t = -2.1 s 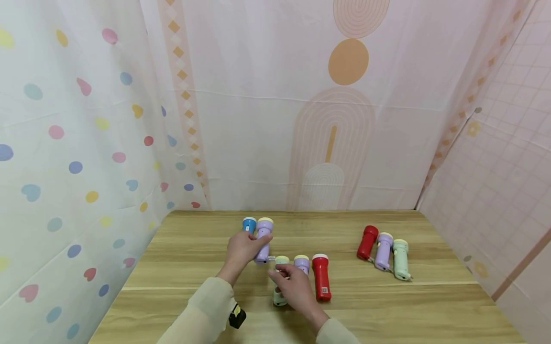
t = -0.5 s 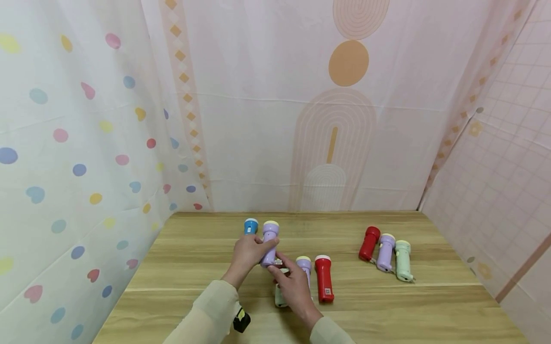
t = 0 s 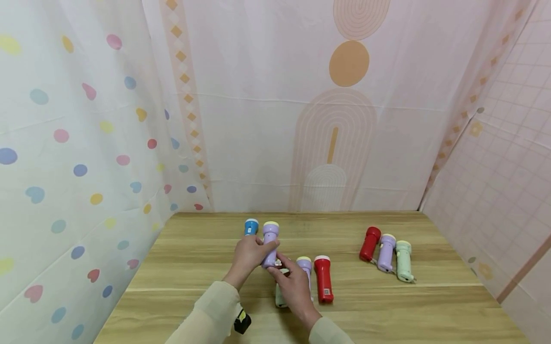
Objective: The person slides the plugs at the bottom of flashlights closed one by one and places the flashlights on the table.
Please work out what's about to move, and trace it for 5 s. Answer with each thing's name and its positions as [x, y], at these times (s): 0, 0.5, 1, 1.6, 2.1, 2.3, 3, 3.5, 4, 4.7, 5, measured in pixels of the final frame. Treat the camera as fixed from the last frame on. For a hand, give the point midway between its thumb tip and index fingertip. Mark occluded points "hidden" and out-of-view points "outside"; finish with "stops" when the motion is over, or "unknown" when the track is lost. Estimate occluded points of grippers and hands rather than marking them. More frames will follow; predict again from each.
purple flashlight: [270, 245] [272, 245] [272, 245] [267, 246] [264, 250] [262, 252] [260, 263] [262, 272] [263, 279] stops
left hand: [260, 246] [261, 247] [261, 248] [256, 247] [253, 250] [251, 252] [250, 262] [252, 271] [254, 276] stops
right hand: [259, 258] [259, 259] [258, 261] [264, 263] [266, 262] [266, 263] [267, 263] [269, 263] [271, 261] [275, 260] [276, 259]

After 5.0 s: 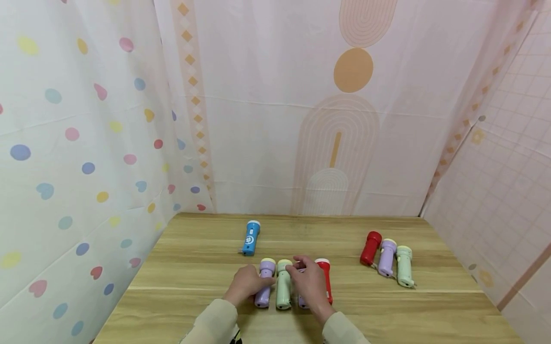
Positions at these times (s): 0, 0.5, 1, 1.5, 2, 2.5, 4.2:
right hand: [278, 261] [279, 260] [288, 257] [298, 253] [309, 250] [322, 248] [390, 244]

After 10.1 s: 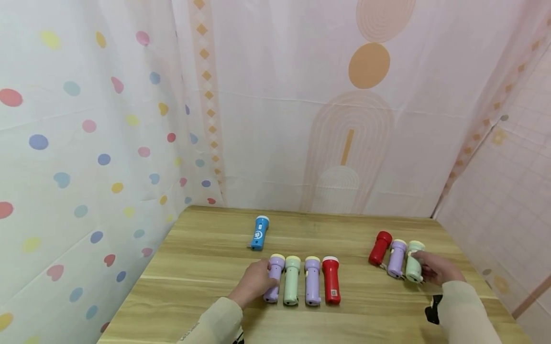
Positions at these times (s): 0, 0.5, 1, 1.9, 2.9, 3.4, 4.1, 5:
pale green flashlight: [415, 261] [404, 255] [388, 252] [357, 252] [338, 255] [330, 255] [321, 255] [312, 254]
left hand: [262, 275] [261, 275] [262, 275] [262, 275] [264, 274] [262, 264] [281, 260] [296, 269]
right hand: [398, 256] [388, 250] [373, 246] [342, 248] [324, 252] [316, 251] [305, 251] [295, 249]

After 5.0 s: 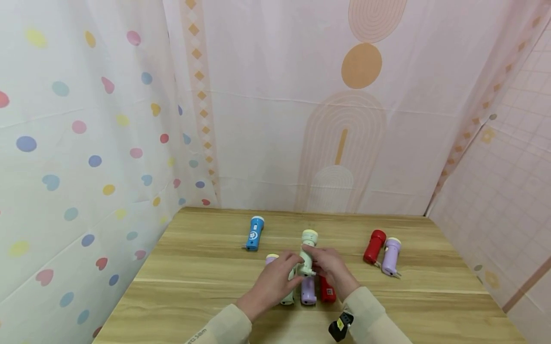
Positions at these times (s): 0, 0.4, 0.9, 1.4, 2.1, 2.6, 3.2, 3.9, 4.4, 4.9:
left hand: [292, 268] [292, 271] [291, 269] [291, 269] [291, 269] [291, 269] [290, 269] [290, 270] [285, 270] [278, 272]

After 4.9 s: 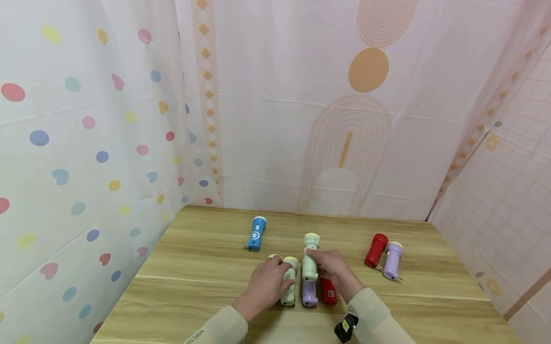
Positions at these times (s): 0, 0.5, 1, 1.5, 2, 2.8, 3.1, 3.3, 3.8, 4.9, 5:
pale green flashlight: [311, 256] [318, 255] [329, 253] [339, 256] [348, 268] [348, 283] stops
left hand: [280, 273] [278, 281] [277, 285] stops
right hand: [295, 253] [304, 251] [314, 250] [325, 252] [333, 262] [331, 280] stops

